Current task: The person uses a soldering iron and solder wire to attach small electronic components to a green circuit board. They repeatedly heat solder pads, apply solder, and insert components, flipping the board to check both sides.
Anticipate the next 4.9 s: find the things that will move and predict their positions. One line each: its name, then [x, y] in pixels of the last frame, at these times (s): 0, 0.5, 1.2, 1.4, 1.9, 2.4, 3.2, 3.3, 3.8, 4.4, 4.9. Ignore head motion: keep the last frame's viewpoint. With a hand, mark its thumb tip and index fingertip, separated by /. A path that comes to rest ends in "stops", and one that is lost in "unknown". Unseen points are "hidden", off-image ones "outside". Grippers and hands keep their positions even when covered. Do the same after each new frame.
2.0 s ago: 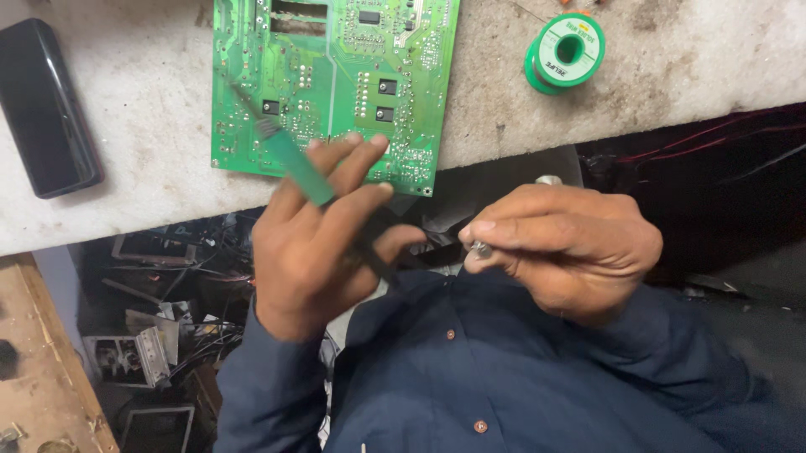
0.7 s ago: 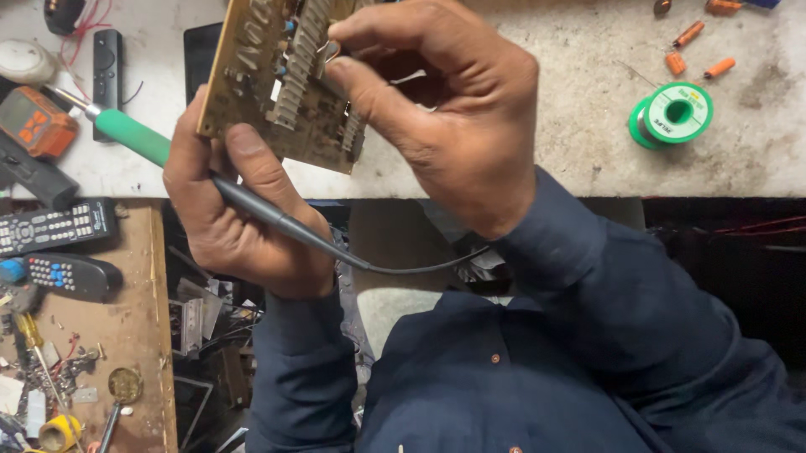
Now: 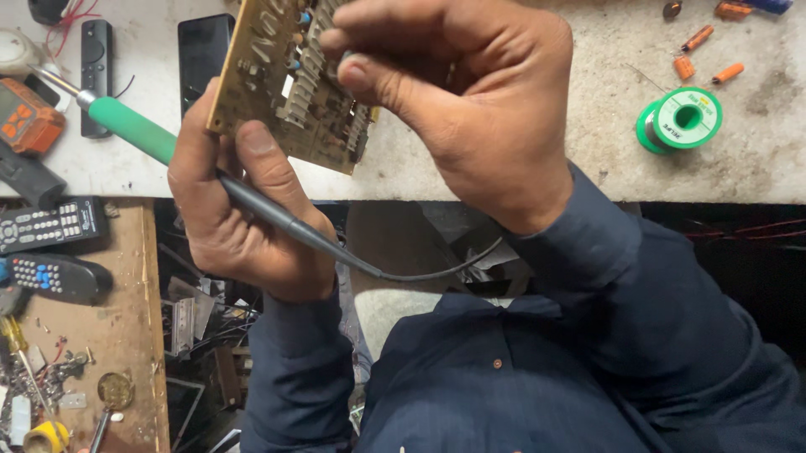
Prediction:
green circuit board: [300, 65] [305, 66] [310, 64] [314, 64] [317, 62] [314, 68] [327, 68] [328, 65] [394, 66] [502, 119] [495, 124]
green-handled soldering iron: [133, 131] [138, 133] [155, 138] [159, 138] [162, 137] [158, 140] [169, 136] [171, 136] [259, 148] [488, 165] [469, 159]
small dark capacitor: [345, 57] [313, 42] [320, 41] [325, 35] [322, 38] [318, 45] hidden hidden hidden hidden hidden
left hand: [250, 135]/[214, 106] [268, 137]/[226, 109] [286, 137]/[246, 106] [289, 133]/[247, 100] [292, 132]/[250, 98] [290, 137]/[251, 106] [302, 134]/[269, 104] [302, 134]/[270, 104] [391, 162]/[380, 125] [512, 259]/[500, 176] [515, 216]/[513, 174]
right hand: [352, 67]/[353, 27] [326, 58]/[328, 34] [339, 58]/[347, 36] [333, 53]/[351, 35] [340, 52]/[348, 37] [337, 46]/[339, 38] [370, 57]/[349, 32] [368, 53]/[349, 24] [461, 57]/[434, 34] [570, 181]/[560, 175] [574, 184]/[567, 172]

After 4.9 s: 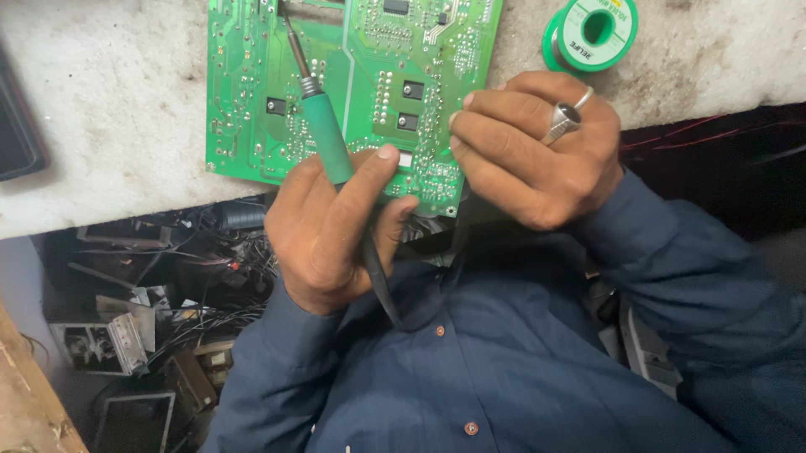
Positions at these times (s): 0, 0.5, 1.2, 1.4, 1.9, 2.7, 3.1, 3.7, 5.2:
green-handled soldering iron: [327, 138] [347, 152] [363, 167] [358, 172] [389, 156] [387, 229] [394, 240] [407, 242] [408, 227]
green solder wire spool: [591, 34] [591, 34] [591, 34] [591, 34] [621, 54] [677, 202] [706, 221] [700, 220] [703, 192]
left hand: [408, 196]/[385, 151] [422, 207]/[406, 163] [397, 212]/[416, 171] [410, 212]/[415, 177] [371, 244]/[348, 170] [346, 274]/[349, 232] [349, 284]/[357, 242] [362, 286]/[374, 239] [363, 270]/[372, 224]
right hand: [470, 145]/[457, 133] [475, 141]/[462, 129] [497, 143]/[473, 131] [501, 144]/[485, 132] [567, 84]/[630, 27] [581, 185]/[640, 148] [589, 186]/[680, 153] [591, 184]/[683, 151] [624, 166]/[700, 129]

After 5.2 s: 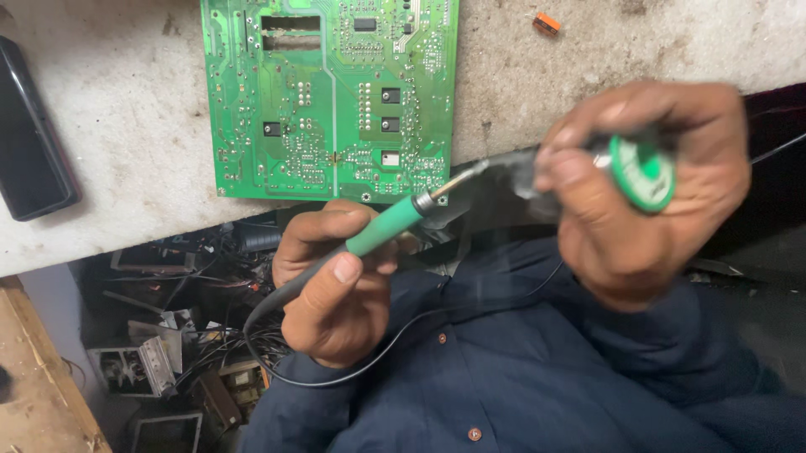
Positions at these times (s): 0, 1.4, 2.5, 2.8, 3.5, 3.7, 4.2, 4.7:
green circuit board: [330, 96] [213, 77] [130, 81] [138, 79] [138, 73] [169, 70] [243, 68] [305, 72]
green-handled soldering iron: [383, 226] outside outside outside outside outside [109, 155] [273, 169]
green solder wire spool: [633, 171] [652, 0] stops
small dark capacitor: hidden [430, 144] [111, 90] [108, 83] [67, 61] hidden hidden hidden
left hand: [344, 268]/[350, 225] [226, 202]/[108, 230] [127, 195]/[16, 214] [137, 197]/[24, 216] [145, 195]/[23, 210] [185, 201]/[55, 214] [276, 203]/[182, 180] [254, 213]/[244, 178]
right hand: [569, 154]/[627, 114] [435, 155]/[429, 132] [163, 101]/[149, 79] [177, 111]/[154, 62] [140, 96]/[115, 66] [161, 81]/[143, 56] [287, 72]/[245, 42] [403, 89]/[394, 71]

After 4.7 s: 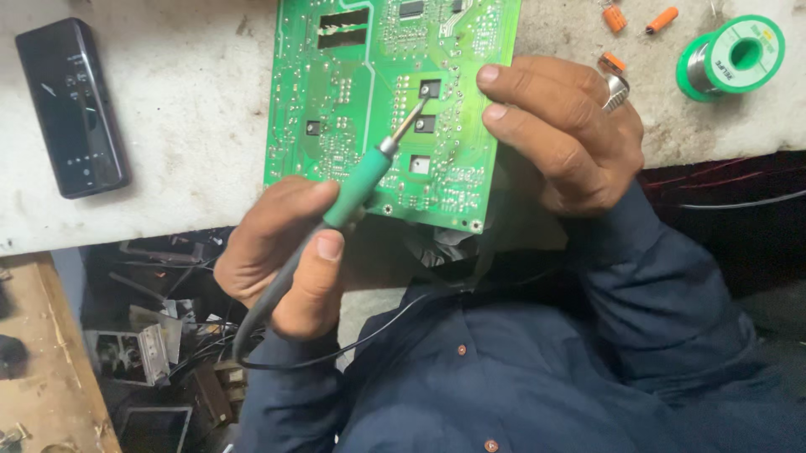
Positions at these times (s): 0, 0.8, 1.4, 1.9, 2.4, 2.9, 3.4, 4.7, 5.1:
green circuit board: [388, 96] [391, 96] [393, 95] [392, 95] [393, 94] [393, 95] [395, 96] [395, 111] [395, 111]
green-handled soldering iron: [358, 187] [380, 200] [380, 199] [378, 200] [384, 204] [388, 206] [441, 206] [398, 182] [400, 196]
green solder wire spool: [730, 59] [730, 59] [730, 59] [730, 59] [730, 59] [730, 59] [730, 59] [730, 59] [724, 77]
left hand: [337, 229]/[327, 193] [354, 226]/[351, 203] [343, 224]/[350, 201] [348, 223]/[349, 202] [354, 228]/[357, 208] [363, 239]/[360, 217] [434, 246]/[426, 194] [385, 213]/[369, 186] [384, 220]/[373, 197]
right hand: [488, 123]/[496, 110] [493, 110]/[500, 104] [491, 114]/[502, 105] [491, 113]/[503, 104] [494, 113]/[506, 105] [496, 115]/[505, 106] [500, 111]/[508, 106] [509, 165]/[517, 154] [683, 132]/[746, 88]

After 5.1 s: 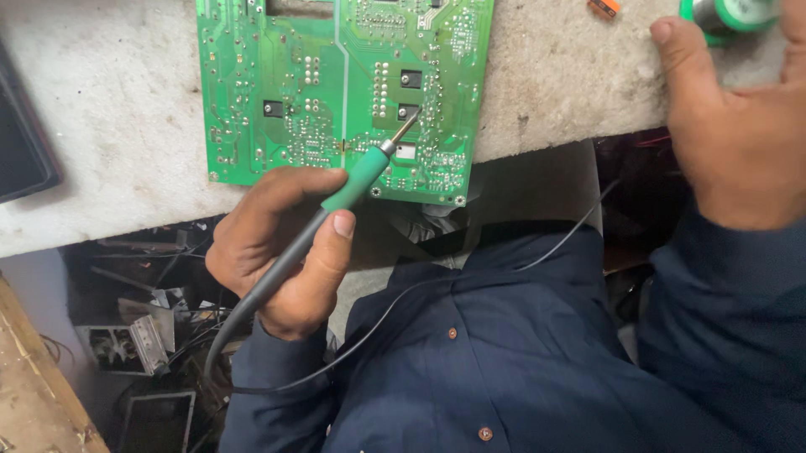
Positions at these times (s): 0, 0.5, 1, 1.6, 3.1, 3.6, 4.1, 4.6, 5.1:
green circuit board: [343, 78] [343, 78] [343, 78] [350, 77] [344, 76] [345, 75] [221, 81] [223, 82] [216, 81]
green-handled soldering iron: [358, 180] [372, 190] [374, 187] [362, 187] [373, 197] [329, 148] [53, 175] [54, 190] [37, 201]
green solder wire spool: [733, 13] [667, 79] [631, 33] stops
left hand: [341, 208]/[326, 183] [356, 209]/[347, 188] [360, 205]/[352, 184] [350, 219]/[338, 187] [354, 221]/[344, 198] [359, 226]/[334, 162] [253, 206]/[124, 223] [248, 212]/[110, 241] [231, 226]/[98, 253]
right hand: [683, 82]/[758, 25] [614, 118]/[663, 76] [562, 121]/[600, 82] [507, 142]/[450, 132] [480, 142]/[441, 127] [490, 138]/[451, 123] [263, 114]/[257, 75] [268, 131]/[245, 71] [240, 145]/[240, 73]

